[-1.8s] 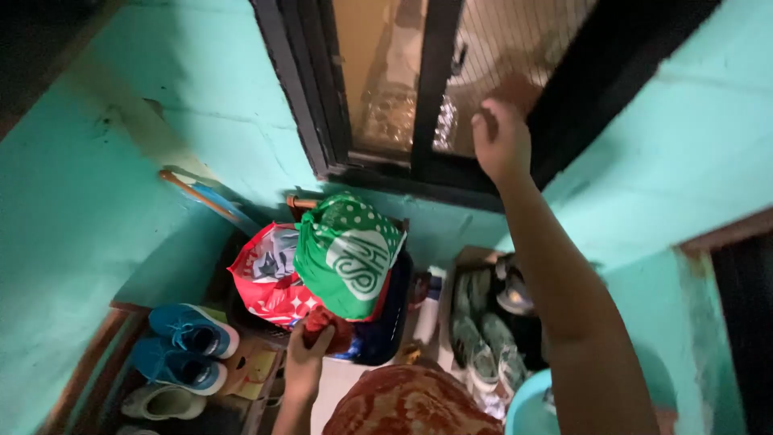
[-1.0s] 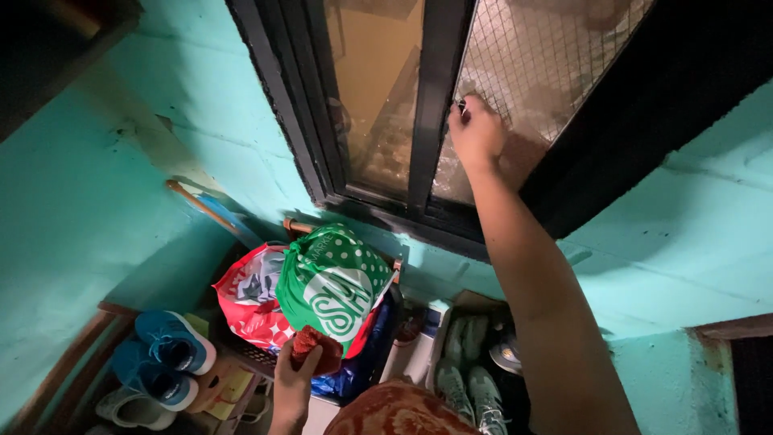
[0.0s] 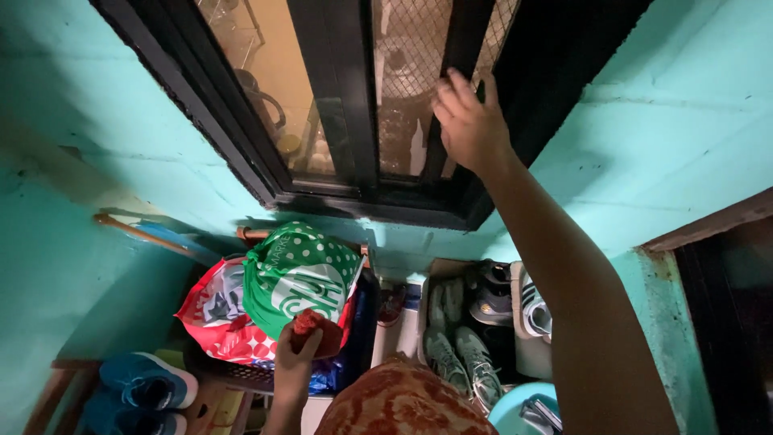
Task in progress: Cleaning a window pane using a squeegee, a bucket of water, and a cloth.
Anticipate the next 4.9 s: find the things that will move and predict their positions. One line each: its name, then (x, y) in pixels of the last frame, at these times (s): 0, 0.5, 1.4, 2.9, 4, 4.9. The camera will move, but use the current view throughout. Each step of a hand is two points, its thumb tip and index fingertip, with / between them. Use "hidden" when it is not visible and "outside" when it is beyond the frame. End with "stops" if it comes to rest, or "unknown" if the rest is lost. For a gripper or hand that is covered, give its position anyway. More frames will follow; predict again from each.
red cloth: (316, 331) (321, 332) (295, 352) (304, 352) (365, 404) outside
long-handled squeegee: (543, 414) (543, 414) (543, 414) (543, 414) outside outside
black-framed sliding window pane: (399, 94) (370, 101) (306, 99) (422, 121) hidden hidden
left hand: (316, 332)/(311, 319) (322, 330)/(316, 319) (296, 350)/(291, 345) (306, 353)/(299, 340) (376, 399)/(365, 386) outside
right hand: (444, 126)/(434, 99) (416, 112)/(451, 65) (344, 81)/(383, 33) (461, 150)/(467, 115) outside outside

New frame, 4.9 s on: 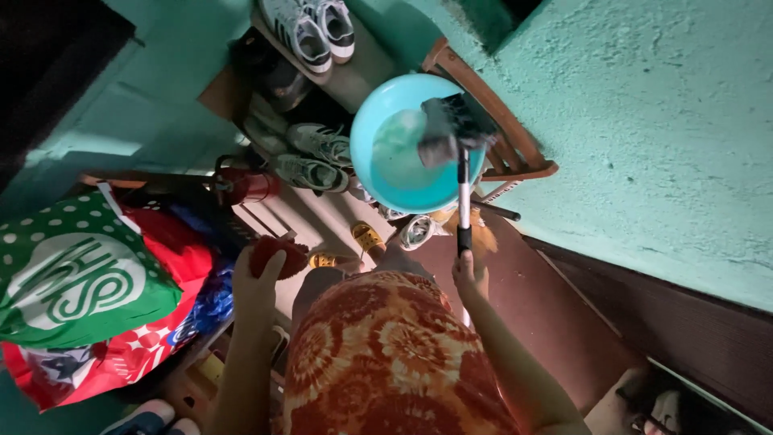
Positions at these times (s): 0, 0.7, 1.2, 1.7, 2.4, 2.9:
red cloth: (278, 256) (286, 252) (222, 251) outside outside hidden
long-handled squeegee: (463, 175) (442, 181) (437, 172) (430, 158) (92, 6) outside
left hand: (297, 248)/(286, 254) (292, 243)/(276, 238) (228, 245)/(211, 242) outside unknown

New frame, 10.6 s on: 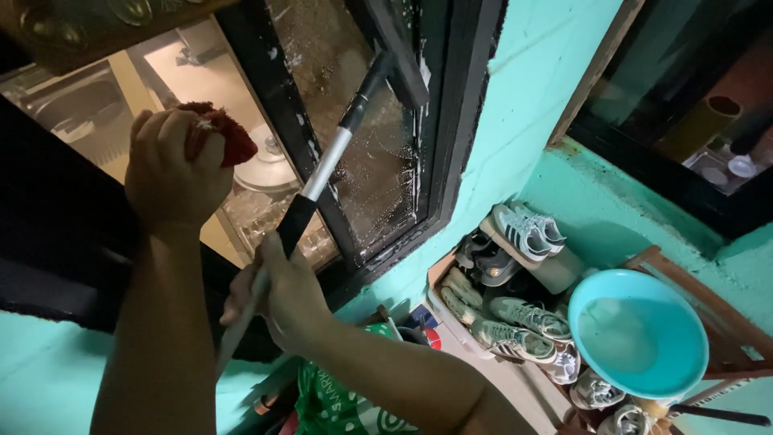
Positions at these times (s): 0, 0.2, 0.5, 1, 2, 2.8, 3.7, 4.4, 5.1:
long-handled squeegee: (344, 133) (348, 151) (375, 120) (403, 114) (410, 94) (397, 141) (405, 122) (410, 120) (414, 176)
left hand: (222, 140)/(212, 128) (228, 144)/(216, 127) (226, 146)/(217, 130) (232, 150)/(223, 128) (221, 139)/(209, 127) (232, 136)/(216, 122) (220, 138)/(202, 123) (205, 139)/(199, 140) unknown
right hand: (271, 232)/(249, 268) (297, 259)/(293, 280) (370, 226)/(369, 240) (439, 186)/(441, 190) (438, 178)/(441, 185) (402, 228)/(403, 242) (408, 208)/(414, 220) (414, 204)/(420, 216) (419, 245)/(423, 254)

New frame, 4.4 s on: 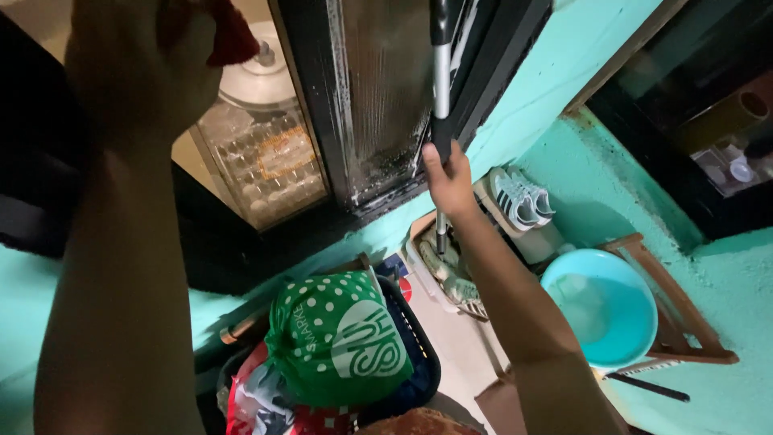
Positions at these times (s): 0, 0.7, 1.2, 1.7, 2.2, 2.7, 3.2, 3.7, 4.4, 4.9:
red cloth: (227, 34) hidden hidden (212, 32) (208, 20) (217, 18) (212, 21) (220, 22) (217, 26) (218, 28)
long-handled squeegee: (441, 54) (425, 122) (406, 223) (432, 57) (405, 189) (428, 52) (458, 139) (453, 28) (440, 9) (464, 61)
right hand: (426, 156)/(429, 170) (417, 200)/(418, 210) (423, 269)/(432, 278) (421, 155)/(424, 169) (416, 248)/(422, 246) (423, 173)/(424, 192) (446, 232)/(439, 212) (437, 138)/(450, 100) (439, 118)/(447, 75) (481, 135)/(476, 103)

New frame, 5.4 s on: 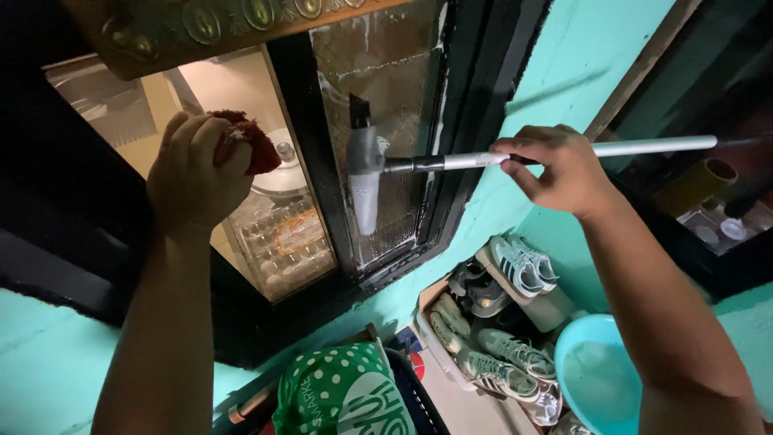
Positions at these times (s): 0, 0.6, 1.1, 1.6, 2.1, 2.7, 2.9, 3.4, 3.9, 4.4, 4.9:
red cloth: (250, 143) (247, 144) (252, 141) (255, 140) (258, 140) (253, 142) (251, 142) (250, 142) (248, 145) (248, 148) (400, 332)
long-handled squeegee: (435, 162) (457, 145) (430, 108) (430, 101) (431, 97) (426, 96) (429, 96) (456, 90) (526, 73) (532, 91) (548, 337)
left hand: (243, 137)/(240, 142) (242, 132)/(242, 144) (251, 142)/(248, 146) (251, 139)/(249, 147) (252, 142)/(252, 148) (249, 144)/(247, 150) (245, 145)/(244, 154) (245, 144)/(244, 150) (234, 147)/(236, 152) (259, 163)/(244, 137) (363, 299)/(383, 304)
right hand: (498, 165)/(493, 151) (502, 141)/(518, 130) (474, 98)/(493, 90) (474, 89)/(490, 81) (482, 84)/(497, 78) (477, 87)/(500, 86) (478, 88)/(504, 88) (508, 86)/(533, 88) (580, 77)/(592, 72) (592, 100)/(608, 102) (574, 343)/(572, 344)

